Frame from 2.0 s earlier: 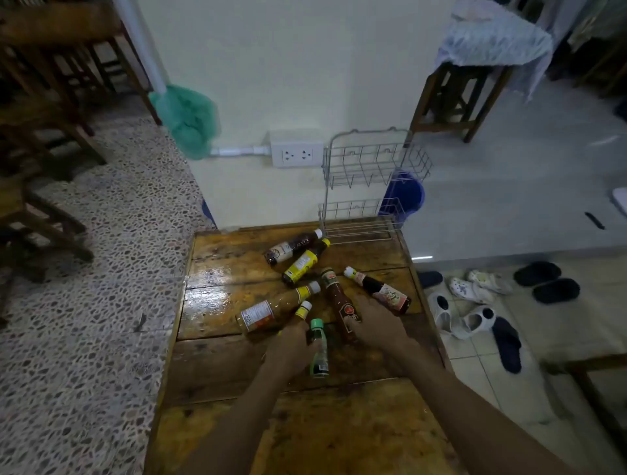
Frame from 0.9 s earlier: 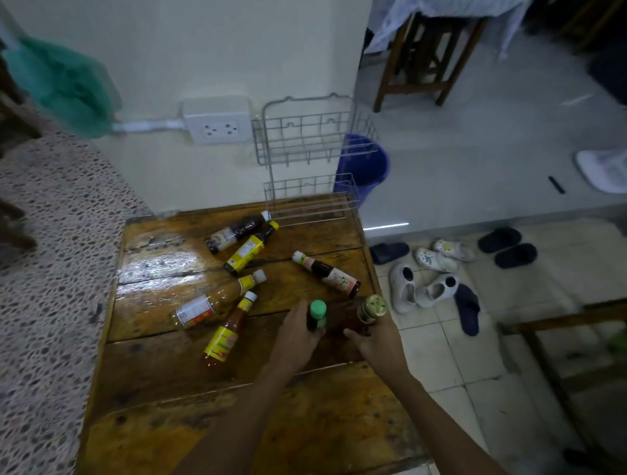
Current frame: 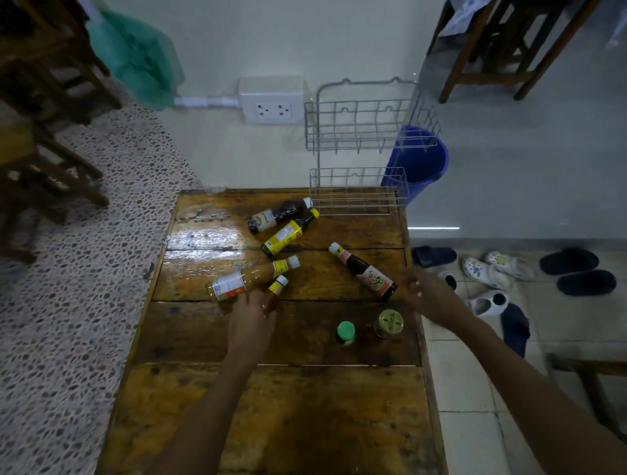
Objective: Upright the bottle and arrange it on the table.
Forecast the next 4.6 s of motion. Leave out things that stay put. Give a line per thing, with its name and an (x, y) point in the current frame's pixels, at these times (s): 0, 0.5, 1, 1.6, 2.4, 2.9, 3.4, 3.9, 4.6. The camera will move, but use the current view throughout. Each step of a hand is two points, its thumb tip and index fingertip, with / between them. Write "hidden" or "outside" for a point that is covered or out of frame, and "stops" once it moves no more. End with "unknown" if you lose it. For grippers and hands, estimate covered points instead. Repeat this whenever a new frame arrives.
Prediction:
orange chili sauce bottle with yellow label and white cap: (267, 299) (280, 300) (376, 259) (371, 262) stops
dark sauce bottle with pink label and patterned cap: (364, 272) (363, 264) (403, 260) (394, 265) stops
dark sauce bottle with white cap: (278, 214) (278, 214) (278, 214) (278, 214) (279, 208) (281, 208) (296, 222) (328, 249) (327, 250)
dark seasoning bottle with yellow cap and label: (289, 233) (289, 233) (289, 233) (289, 233) (287, 232) (290, 232) (315, 244) (331, 272) (327, 277)
left hand: (273, 315)/(264, 299) (289, 310)/(276, 288) (382, 275)/(374, 248) (360, 278)/(359, 248) (273, 214)/(269, 201) (278, 220)/(272, 211) (302, 236)/(303, 217) (330, 261)/(340, 242) (246, 293)/(246, 253)
right hand: (397, 293)/(397, 281) (357, 273)/(364, 259) (389, 272)/(398, 256) (398, 275)/(404, 251) (281, 219)/(305, 219) (285, 221)/(301, 223) (295, 248)/(315, 236) (317, 278)/(333, 266) (255, 291)/(283, 280)

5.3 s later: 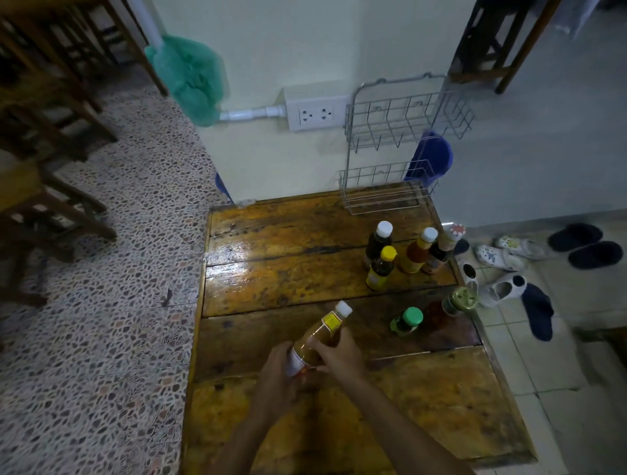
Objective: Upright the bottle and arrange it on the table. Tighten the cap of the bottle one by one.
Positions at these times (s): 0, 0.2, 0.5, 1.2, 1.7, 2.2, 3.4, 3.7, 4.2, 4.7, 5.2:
clear bottle with white cap and yellow neck label: (315, 340) (329, 338) (369, 372) (376, 385) (371, 388) (333, 366) (299, 345) (300, 351) (308, 348) (235, 319) (229, 320)
left hand: (306, 378)/(298, 347) (324, 370)/(319, 347) (366, 384)/(369, 364) (387, 398)/(374, 371) (390, 405)/(368, 384) (316, 398)/(308, 362) (302, 374)/(292, 344) (308, 386)/(309, 355) (293, 376)/(283, 349) (264, 330)/(243, 322) (253, 330)/(239, 320)
right hand: (309, 340)/(327, 333) (320, 351)/(340, 327) (362, 391)/(385, 370) (383, 405)/(368, 362) (385, 347)/(396, 337) (368, 320)/(369, 319) (323, 300)/(337, 312) (313, 290)/(335, 309) (343, 317)/(344, 311) (204, 316)/(229, 291) (204, 315)/(219, 293)

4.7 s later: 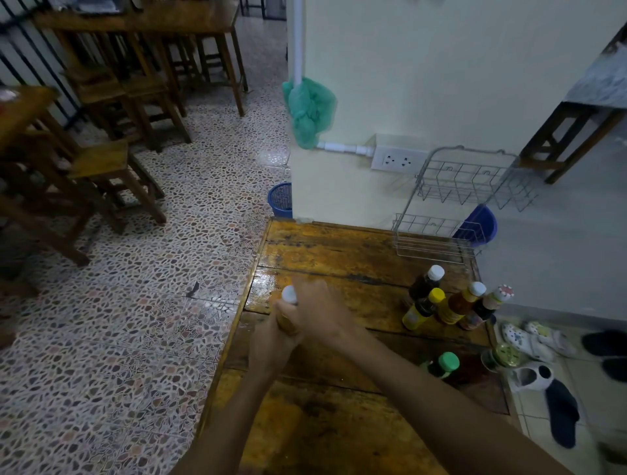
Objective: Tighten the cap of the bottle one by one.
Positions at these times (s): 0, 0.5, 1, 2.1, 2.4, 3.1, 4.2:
red sauce bottle with gold cap: (485, 364) (485, 364) (485, 364) (496, 361) (516, 368) (521, 373) (327, 380)
left hand: (307, 333)/(288, 321) (293, 332)/(282, 320) (297, 342)/(284, 330) (508, 369)/(495, 354) (520, 388)/(504, 359) (516, 406)/(494, 366) (323, 414)/(319, 379)
right hand: (273, 300)/(294, 287) (267, 302)/(281, 287) (273, 307)/(287, 288) (506, 365)/(509, 348) (532, 368)/(535, 356) (563, 327)/(556, 329) (359, 345)/(366, 353)

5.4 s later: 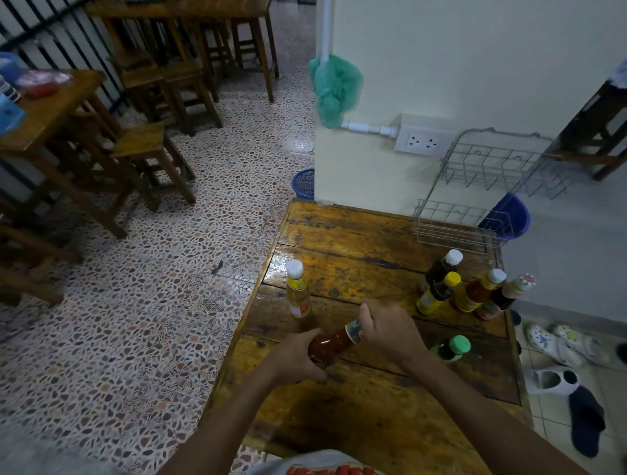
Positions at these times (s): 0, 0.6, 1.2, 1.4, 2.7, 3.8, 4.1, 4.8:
small green-capped bottle: (450, 350) (450, 350) (450, 350) (450, 350) (482, 366) (400, 371) (382, 364) (356, 362)
red sauce bottle with gold cap: (331, 345) (298, 332) (288, 315) (291, 315) stops
left hand: (327, 379)/(329, 341) (306, 358)/(297, 333) (299, 319)/(294, 321) (303, 326)/(293, 320) (489, 384)/(476, 359) (405, 394)/(404, 370) (373, 376)/(370, 355) (354, 379)/(351, 358)
right hand: (362, 304)/(369, 323) (288, 327)/(305, 318) (283, 317)/(294, 307) (294, 319)/(299, 308) (494, 351)/(497, 356) (410, 348)/(420, 360) (399, 341)/(399, 356) (371, 338)/(377, 354)

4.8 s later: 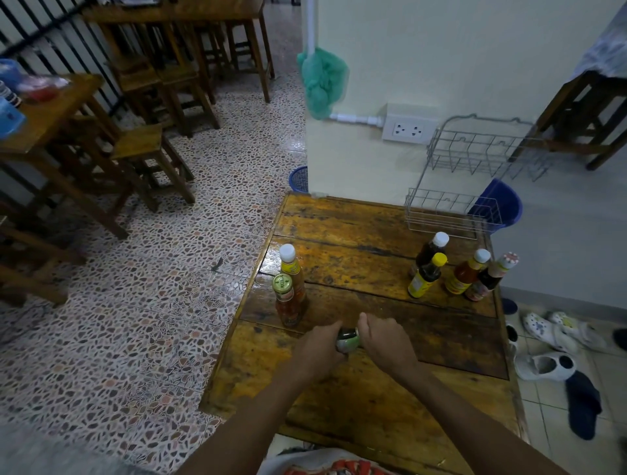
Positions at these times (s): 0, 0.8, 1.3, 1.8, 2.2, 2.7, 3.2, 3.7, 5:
small green-capped bottle: (348, 340) (281, 335) (280, 328) stops
dark seasoning bottle with yellow cap and label: (426, 275) (426, 275) (426, 275) (426, 275) (427, 275) (428, 295) (407, 326) (392, 339) (376, 330)
left hand: (346, 357)/(343, 337) (281, 351)/(282, 326) (287, 341)/(279, 323) (367, 346)/(348, 333) (437, 277)/(423, 270) (447, 305)/(434, 286) (425, 335)/(407, 315) (413, 354)/(413, 332) (389, 346)/(373, 326)
right hand: (361, 316)/(367, 332) (288, 341)/(292, 331) (292, 344)/(289, 317) (385, 299)/(385, 281) (440, 266)/(438, 245) (439, 274)/(446, 273) (442, 309)/(452, 315) (407, 310)/(424, 314) (401, 299)/(409, 309)

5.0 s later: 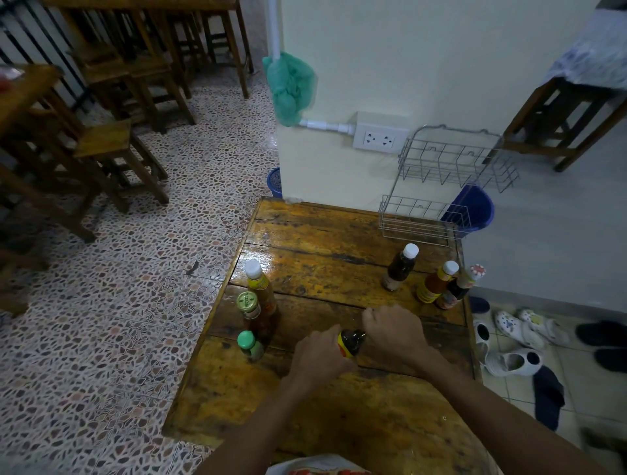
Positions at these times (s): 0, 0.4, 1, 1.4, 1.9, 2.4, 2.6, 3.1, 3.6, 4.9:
dark sauce bottle with white cap: (400, 268) (400, 268) (400, 268) (400, 268) (400, 268) (400, 268) (400, 268) (400, 268) (398, 268) (338, 363)
dark seasoning bottle with yellow cap and label: (346, 345) (345, 343) (338, 345) (339, 352) (325, 327) (292, 304) (289, 303) stops
left hand: (357, 363)/(342, 342) (362, 359)/(339, 342) (359, 362)/(347, 353) (361, 371)/(350, 364) (343, 334)/(333, 318) (304, 315)/(278, 299) (301, 317)/(274, 301) (311, 324)/(285, 314) (384, 305)/(361, 287) (357, 385)/(351, 359)
right hand: (369, 315)/(378, 324) (378, 326)/(383, 333) (365, 298)/(373, 310) (357, 298)/(380, 322) (317, 292)/(344, 304) (279, 296)/(288, 285) (274, 297)/(283, 287) (283, 295)/(290, 278) (410, 265)/(405, 247) (343, 336)/(357, 340)

